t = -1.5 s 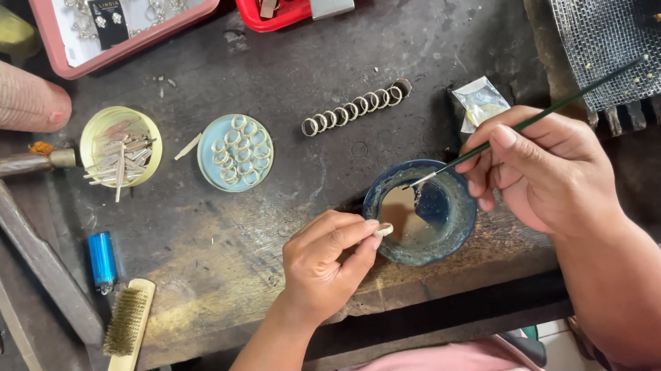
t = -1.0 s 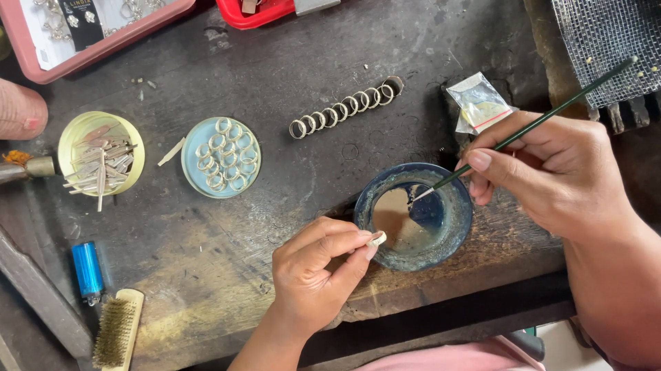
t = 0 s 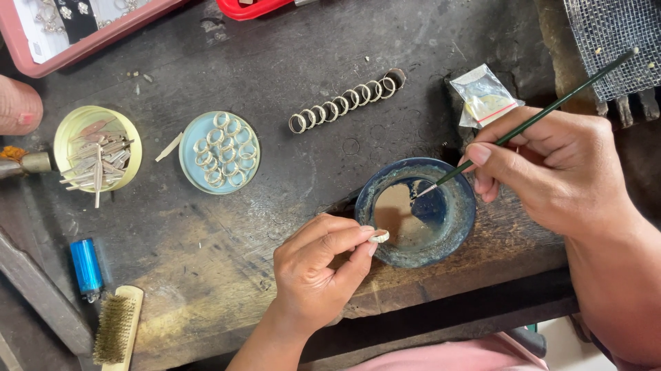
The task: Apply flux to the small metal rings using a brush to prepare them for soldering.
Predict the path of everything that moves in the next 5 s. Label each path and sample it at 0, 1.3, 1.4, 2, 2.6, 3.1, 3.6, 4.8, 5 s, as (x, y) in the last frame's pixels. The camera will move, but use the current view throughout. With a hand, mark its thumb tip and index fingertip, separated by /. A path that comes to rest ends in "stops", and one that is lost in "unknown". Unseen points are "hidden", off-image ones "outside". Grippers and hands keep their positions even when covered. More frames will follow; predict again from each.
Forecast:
thin green paintbrush: (525, 126) (539, 174) (540, 207) (524, 270) (520, 273) (533, 199) (522, 135) (513, 255) (516, 259)
right hand: (469, 149)/(472, 156) (497, 185)/(486, 184) (502, 213)/(489, 216) (466, 261)/(468, 252) (464, 261)/(467, 253) (491, 204)/(483, 198) (465, 152)/(469, 165) (459, 246)/(460, 242) (463, 253)/(461, 243)

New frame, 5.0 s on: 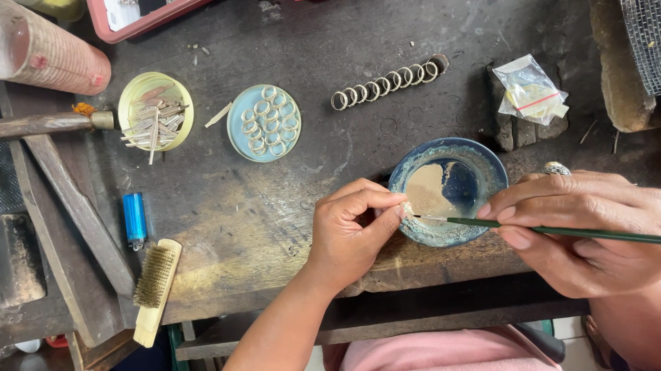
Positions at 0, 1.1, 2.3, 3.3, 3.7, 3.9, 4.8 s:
thin green paintbrush: (558, 231) (568, 120) (564, 230) (565, 120) (573, 121) (575, 159) (562, 223)
right hand: (501, 224)/(501, 213) (506, 135)/(507, 144) (503, 219)/(507, 213) (504, 138)/(506, 144) (509, 138)/(511, 148) (531, 171)/(522, 170) (501, 218)/(506, 209)

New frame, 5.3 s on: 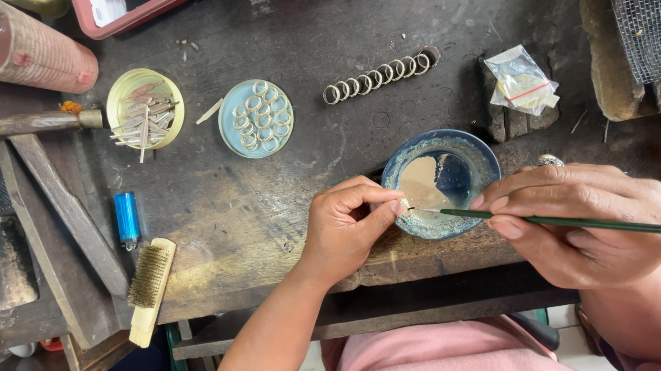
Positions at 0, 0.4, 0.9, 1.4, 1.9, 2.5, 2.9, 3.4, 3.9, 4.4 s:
thin green paintbrush: (553, 221) (550, 222) (559, 225) (554, 113) (555, 115) (544, 206) (537, 207) (538, 213) stops
left hand: (400, 204)/(403, 200) (401, 205)/(404, 200) (399, 204)/(403, 195) (398, 206)/(398, 213) (399, 202)/(394, 213) stops
right hand: (492, 214)/(495, 206) (493, 213)/(494, 205) (505, 217)/(507, 209) (495, 127)/(496, 137) (494, 130)/(496, 140) (490, 199)/(492, 191) (481, 197)/(484, 194) (484, 202)/(486, 196) stops

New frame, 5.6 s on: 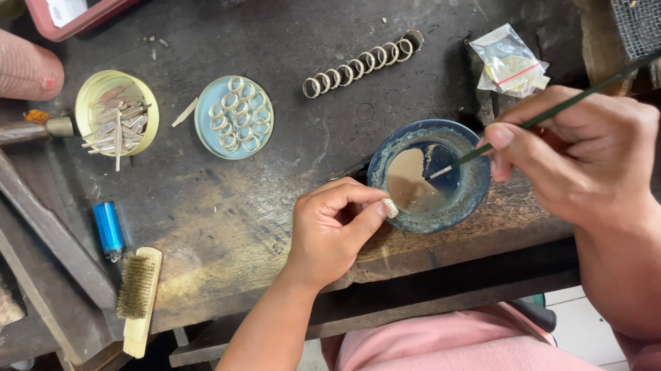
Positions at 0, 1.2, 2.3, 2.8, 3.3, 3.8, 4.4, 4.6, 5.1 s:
thin green paintbrush: (544, 116) (523, 192) (528, 203) (534, 183) (534, 108) (536, 124) (526, 200) (523, 201) (520, 205)
left hand: (387, 204)/(389, 204) (383, 204)/(387, 190) (386, 204)/(390, 192) stops
right hand: (488, 125)/(488, 134) (491, 191)/(488, 186) (484, 205)/(483, 196) (495, 180)/(492, 177) (482, 114)/(485, 125) (486, 127)/(482, 141) (491, 195)/(489, 193) (490, 197)/(488, 193) (493, 204)/(484, 193)

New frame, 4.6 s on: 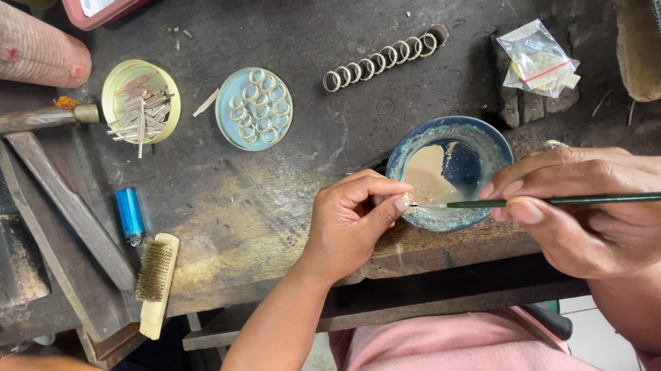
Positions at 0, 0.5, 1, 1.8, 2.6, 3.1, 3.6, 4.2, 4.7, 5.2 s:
thin green paintbrush: (552, 201) (548, 205) (547, 205) (591, 155) (654, 89) (633, 99) outside (600, 95) outside (659, 119)
small silver ring: (407, 201) (408, 200) (408, 203) (414, 202) (428, 191) (415, 184) (416, 176) (421, 176) (420, 173) (422, 187)
left hand: (407, 199)/(410, 193) (407, 199)/(411, 193) (407, 201)/(411, 193) (411, 198)/(415, 193) (424, 199)/(414, 218) (411, 193)/(410, 192) (412, 183)/(409, 184) (414, 182)/(414, 181) (410, 178)/(414, 177) (418, 187)/(416, 189)
right hand: (516, 196)/(513, 191) (519, 203)/(508, 191) (519, 198)/(508, 191) (558, 153)/(543, 158) (582, 103)/(567, 120) (571, 112)/(560, 118) (583, 97)/(573, 101) (521, 132)/(530, 142) (660, 121)/(611, 156) unknown

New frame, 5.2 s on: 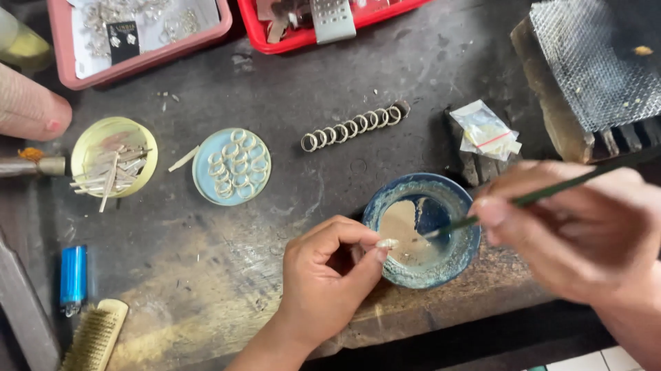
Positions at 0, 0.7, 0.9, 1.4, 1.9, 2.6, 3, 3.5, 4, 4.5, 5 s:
thin green paintbrush: (573, 189) (546, 137) (543, 137) (545, 135) (545, 215) (520, 228) (519, 228) (515, 229) (513, 229) (542, 139) (539, 141)
small silver ring: (387, 244) (390, 245) (390, 244) (387, 241) (385, 230) (388, 225) (389, 225) (389, 223) (386, 223) (387, 235) (386, 248)
left hand: (384, 245)/(382, 247) (386, 246)/(382, 252) (385, 246)/(382, 254) (384, 245)/(379, 253) (383, 231)/(377, 242) (384, 227)/(380, 237) (385, 227)/(381, 236) (385, 225)/(381, 234) (383, 223)/(379, 233) (382, 237)/(387, 239) (391, 242)/(400, 242)

